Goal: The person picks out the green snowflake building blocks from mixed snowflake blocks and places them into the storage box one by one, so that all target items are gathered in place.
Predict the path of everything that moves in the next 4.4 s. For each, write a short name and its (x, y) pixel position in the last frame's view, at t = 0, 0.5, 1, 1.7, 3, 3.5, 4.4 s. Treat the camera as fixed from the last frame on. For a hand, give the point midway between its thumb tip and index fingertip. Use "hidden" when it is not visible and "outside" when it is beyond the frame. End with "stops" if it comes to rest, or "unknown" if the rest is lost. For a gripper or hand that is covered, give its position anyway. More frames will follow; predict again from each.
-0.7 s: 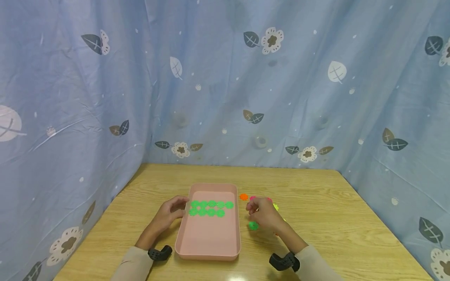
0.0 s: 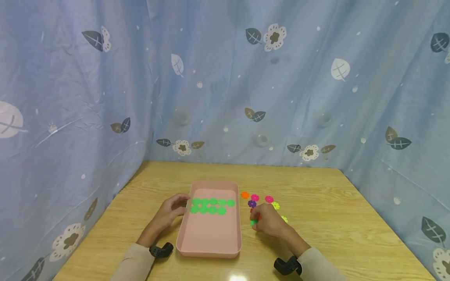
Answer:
green snowflake block: (253, 222) (253, 222) (253, 222) (253, 223) (236, 206) (231, 209) (232, 212)
right hand: (253, 227) (254, 226) (254, 225) (253, 225) (239, 203) (233, 206) (232, 208)

